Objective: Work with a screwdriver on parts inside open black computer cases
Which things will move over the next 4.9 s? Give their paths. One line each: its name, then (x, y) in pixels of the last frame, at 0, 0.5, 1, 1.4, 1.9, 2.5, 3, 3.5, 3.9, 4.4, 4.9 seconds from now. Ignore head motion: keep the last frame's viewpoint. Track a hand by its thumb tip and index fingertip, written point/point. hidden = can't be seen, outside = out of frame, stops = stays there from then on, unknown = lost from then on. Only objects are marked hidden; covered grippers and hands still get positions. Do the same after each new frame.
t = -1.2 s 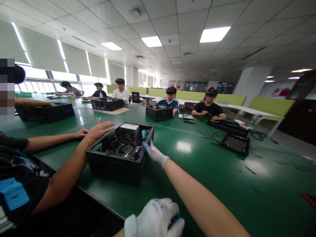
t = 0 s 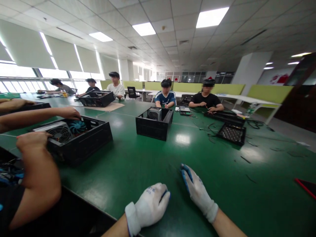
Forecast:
black computer case with dark motherboard: (155, 123) (154, 131) (155, 133) (161, 148) (171, 167) (178, 183) (180, 187) (181, 189) (182, 185) (182, 186) (183, 190)
black CPU fan with blue label: hidden hidden hidden hidden (160, 160) (160, 160) (162, 169) (168, 167) (183, 154) (190, 156) (199, 163)
left hand: (168, 192)/(167, 196) (155, 140)/(153, 132) (155, 134)/(152, 133) (162, 157)/(158, 152) (174, 208)/(168, 198) outside outside outside outside outside (171, 176)/(172, 172)
right hand: (183, 176)/(181, 167) (184, 174)/(181, 166) (185, 172)/(182, 165) (198, 170)/(194, 156) (198, 211)/(200, 199) outside (169, 187)/(172, 176) (176, 182)/(176, 180) (187, 163)/(188, 163) (183, 157)/(188, 155) (190, 163)/(191, 163)

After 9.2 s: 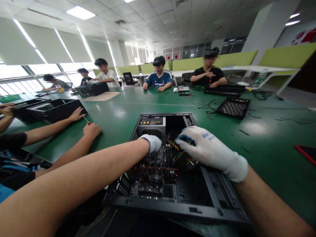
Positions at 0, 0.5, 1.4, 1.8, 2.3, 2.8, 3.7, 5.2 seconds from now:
black computer case with dark motherboard: (169, 165) (169, 165) (169, 165) (169, 165) (160, 164) (101, 137) (75, 128) (75, 128)
black CPU fan with blue label: (186, 140) (186, 140) (185, 140) (187, 137) (162, 141) hidden hidden hidden
left hand: (152, 157)/(156, 151) (153, 157)/(159, 151) (153, 157)/(159, 150) (159, 163)/(161, 149) (167, 148)/(161, 148) (152, 175)/(146, 174) (183, 155)/(178, 156) (182, 159)/(179, 159)
right hand: (176, 141)/(179, 143) (176, 142)/(179, 142) (176, 142)/(179, 142) (178, 138)/(180, 134) (194, 144)/(192, 132) (128, 123)/(129, 121) (186, 146)/(186, 143) (185, 148)/(185, 145)

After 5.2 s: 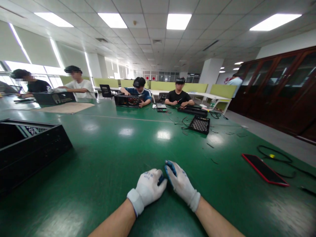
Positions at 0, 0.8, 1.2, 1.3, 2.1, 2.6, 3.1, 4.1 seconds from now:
large black computer case with blue motherboard: (127, 101) (127, 101) (127, 101) (127, 101) (127, 101) (127, 101) (127, 101) (129, 125)
left hand: (164, 179)/(161, 180) (165, 179)/(161, 181) (165, 180)/(160, 182) (165, 180)/(160, 181) (165, 180)/(160, 182) (166, 181)/(160, 182) (159, 173)/(160, 172) (124, 124)/(122, 127)
right hand: (167, 167)/(166, 162) (168, 170)/(165, 164) (167, 172)/(166, 163) (168, 171)/(166, 163) (167, 170)/(165, 164) (168, 174)/(165, 165) (169, 174)/(165, 167) (168, 167)/(166, 163)

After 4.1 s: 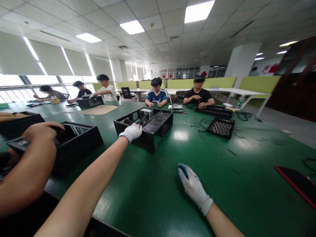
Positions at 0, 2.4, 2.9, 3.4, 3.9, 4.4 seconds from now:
large black computer case with blue motherboard: (146, 127) (175, 195) (174, 195) (172, 195) (171, 192) hidden
black CPU fan with heatsink: hidden (157, 168) (157, 168) (162, 166) (177, 155) (178, 156)
left hand: (142, 126)/(140, 129) outside outside outside (142, 197)/(138, 197) unknown

